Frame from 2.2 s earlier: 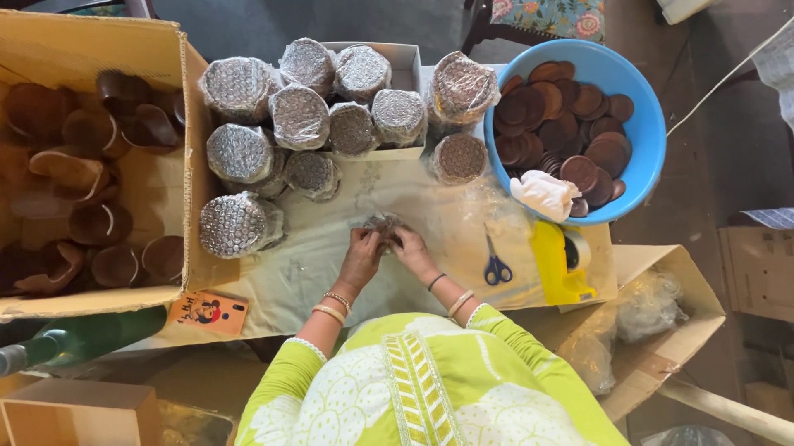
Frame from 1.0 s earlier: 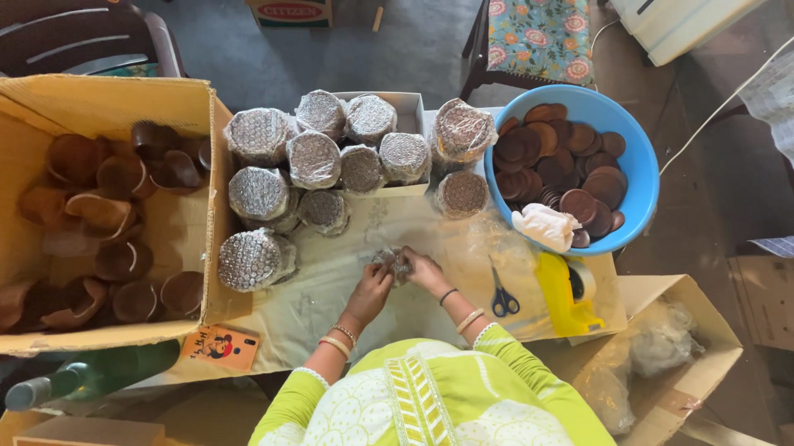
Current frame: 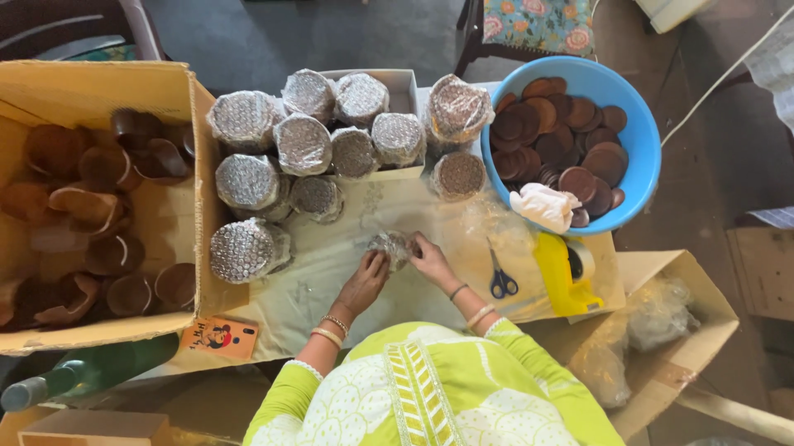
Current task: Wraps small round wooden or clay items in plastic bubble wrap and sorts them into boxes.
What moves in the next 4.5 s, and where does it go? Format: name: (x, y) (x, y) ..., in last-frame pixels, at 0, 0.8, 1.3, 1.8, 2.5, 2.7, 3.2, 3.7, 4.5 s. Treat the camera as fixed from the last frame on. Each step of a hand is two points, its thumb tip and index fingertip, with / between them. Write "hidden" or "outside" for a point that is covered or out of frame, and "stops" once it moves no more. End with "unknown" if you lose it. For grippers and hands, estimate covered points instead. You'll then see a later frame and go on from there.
small bubble-wrapped pot: (391, 249) (387, 257) (392, 267) (385, 261) (387, 279) (391, 267) (387, 221) (374, 209) (380, 208)
left hand: (386, 277)/(387, 257) (383, 277)/(388, 256) (383, 261)/(386, 250) (374, 256)/(369, 236) (382, 273)/(373, 256) (371, 267)/(361, 252) (364, 298)/(356, 277) stops
right hand: (403, 255)/(407, 246) (405, 279)/(384, 244) (398, 273)/(383, 248) (396, 253)/(385, 244) (396, 277)/(387, 263) (398, 266)/(391, 252) (398, 218)/(401, 210) (375, 204)/(375, 194) (389, 195)/(401, 188)

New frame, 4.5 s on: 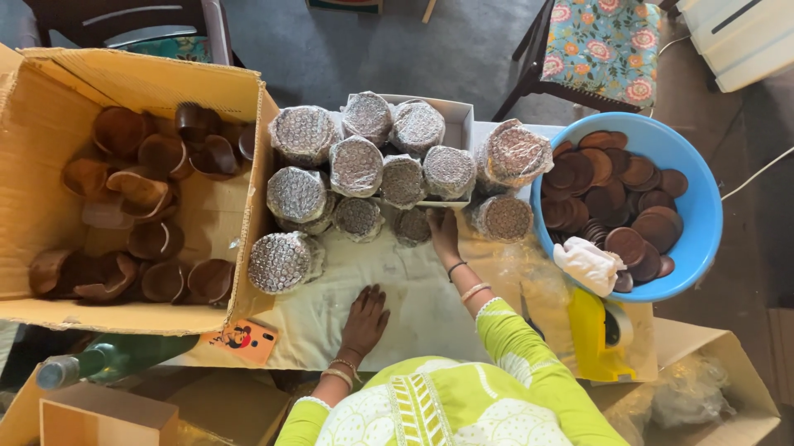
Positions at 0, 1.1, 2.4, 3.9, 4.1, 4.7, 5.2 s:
brown clay cup: (105, 278) (105, 278) (129, 271) (410, 292) (420, 300) (443, 296) (431, 284)
left hand: (387, 312)/(382, 292) (311, 302)/(310, 297) (151, 245)/(147, 248) (424, 315)/(425, 294) (427, 313)/(419, 302) (426, 300)/(428, 292) (412, 288)/(415, 280)
right hand: (424, 214)/(438, 209) (433, 262)/(440, 247) (434, 261)/(439, 246) (466, 431)/(463, 423) (478, 401)/(474, 397) (532, 286)/(541, 266) (604, 268)/(638, 253)

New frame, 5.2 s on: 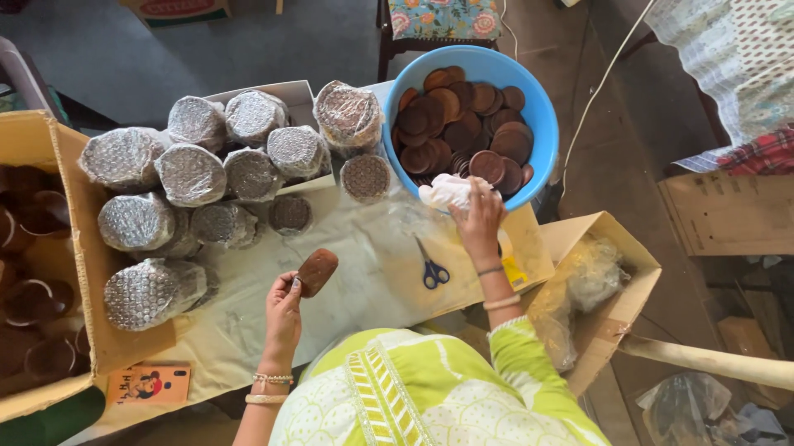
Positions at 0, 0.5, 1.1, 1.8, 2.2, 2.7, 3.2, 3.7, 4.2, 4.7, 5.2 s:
brown clay cup: (316, 271) (333, 260) (341, 275) (344, 277) (330, 278) (337, 279) (323, 281) (345, 276) (360, 291) (368, 299) (344, 287)
white wiping cloth: (452, 193) (368, 248) (354, 255) (335, 281) (338, 276) (342, 297) (347, 288) (345, 298) (361, 309) (350, 282) (356, 251)
left hand: (297, 282)/(299, 274) (317, 270)/(318, 259) (315, 265)/(323, 258) (310, 269)/(332, 252) (310, 274)/(311, 250) (309, 274)/(322, 253) (288, 273)/(306, 252) (312, 273)/(330, 252) (340, 285)/(346, 262) (345, 276)/(359, 279) (331, 288)/(325, 257)
right hand: (455, 202)/(475, 179) (387, 261)/(396, 248) (368, 240)/(352, 244) (352, 300)/(338, 293) (353, 293)/(346, 277) (358, 308)/(342, 300) (366, 314)/(355, 296) (367, 310)/(353, 291) (377, 319)/(374, 311) (368, 281)/(356, 266) (359, 272)/(357, 253)

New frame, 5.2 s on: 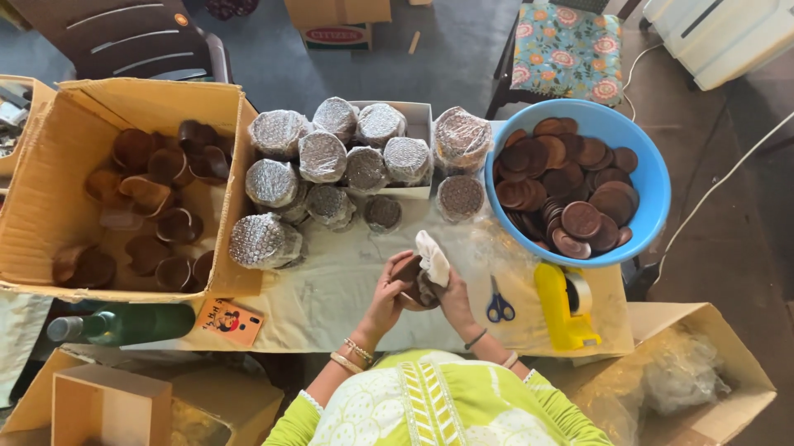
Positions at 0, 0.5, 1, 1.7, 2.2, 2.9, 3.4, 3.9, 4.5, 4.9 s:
brown clay cup: (414, 282) (413, 269) (430, 287) (424, 294) (398, 279) (399, 270) (407, 267) stops
white wiping cloth: (432, 258) (450, 258) (433, 289) (448, 290) (460, 307) (463, 315) stops
wider bubble-wrapped pot: (460, 197) (460, 197) (460, 197) (460, 197) (460, 197) (460, 197) (460, 197) (460, 197) (453, 201) (445, 200)
left hand: (403, 280)/(405, 252) (405, 263)/(405, 247) (423, 275)/(429, 265) (417, 276)/(421, 268) (386, 269)/(397, 256) (401, 288)/(397, 265) (400, 282)/(399, 258) (390, 289)/(383, 267) (354, 316)/(346, 296) (352, 315)/(344, 296)
right hand: (429, 278)/(432, 261) (438, 280)/(449, 255) (429, 298)/(438, 288) (436, 296)/(431, 291) (462, 302)/(463, 304) (468, 253)/(487, 229) (485, 268)/(485, 253) (470, 271)/(481, 248) (438, 221)/(468, 180) (436, 220)/(457, 184)

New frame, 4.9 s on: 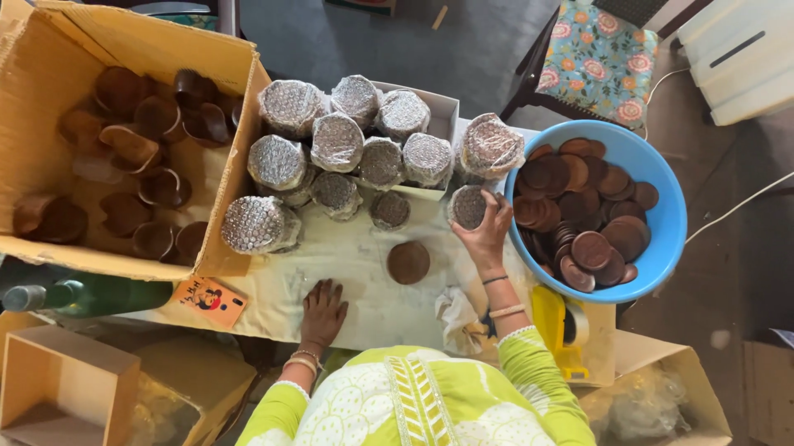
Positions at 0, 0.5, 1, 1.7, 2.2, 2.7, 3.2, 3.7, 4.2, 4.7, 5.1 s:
white wiping cloth: (458, 320) (458, 320) (458, 320) (458, 320) (455, 303) (478, 305) (502, 299) (485, 304) (472, 306) (470, 306) (465, 307)
wider bubble-wrapped pot: (470, 208) (391, 208) (401, 214) stops
left hand: (345, 304)/(339, 284) (344, 304)/(338, 283) (344, 305)/(338, 285) (346, 304)/(341, 283) (353, 302)/(349, 282) (356, 299)/(352, 280) (366, 293)/(367, 274) (379, 279)/(382, 273) (448, 269)/(456, 263) (491, 225)/(494, 217) (485, 228)/(510, 199)
right hand: (452, 223)/(483, 191) (379, 227)/(402, 194) (404, 203)/(414, 190) (428, 278)/(432, 266) (442, 325)/(453, 296) (478, 325)/(476, 306) (500, 317)/(509, 296) (486, 313)/(497, 295) (474, 313)/(484, 296) (473, 317)/(482, 298) (467, 316)/(479, 298)

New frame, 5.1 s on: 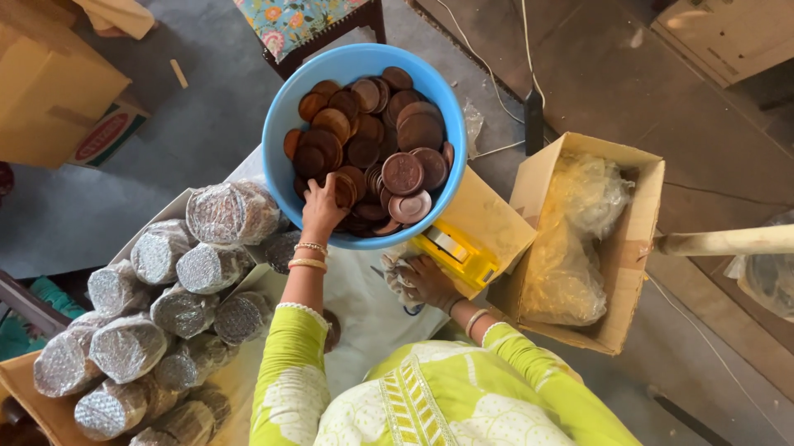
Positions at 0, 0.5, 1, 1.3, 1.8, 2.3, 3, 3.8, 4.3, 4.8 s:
left hand: (347, 212)/(334, 173) (329, 192)/(323, 175) (365, 230)/(368, 205) (366, 228)/(366, 204) (367, 212)/(358, 201) (350, 208)/(338, 199) (318, 200)/(311, 181) (379, 217)/(375, 209) (404, 225)/(387, 221) (369, 196)/(379, 206)

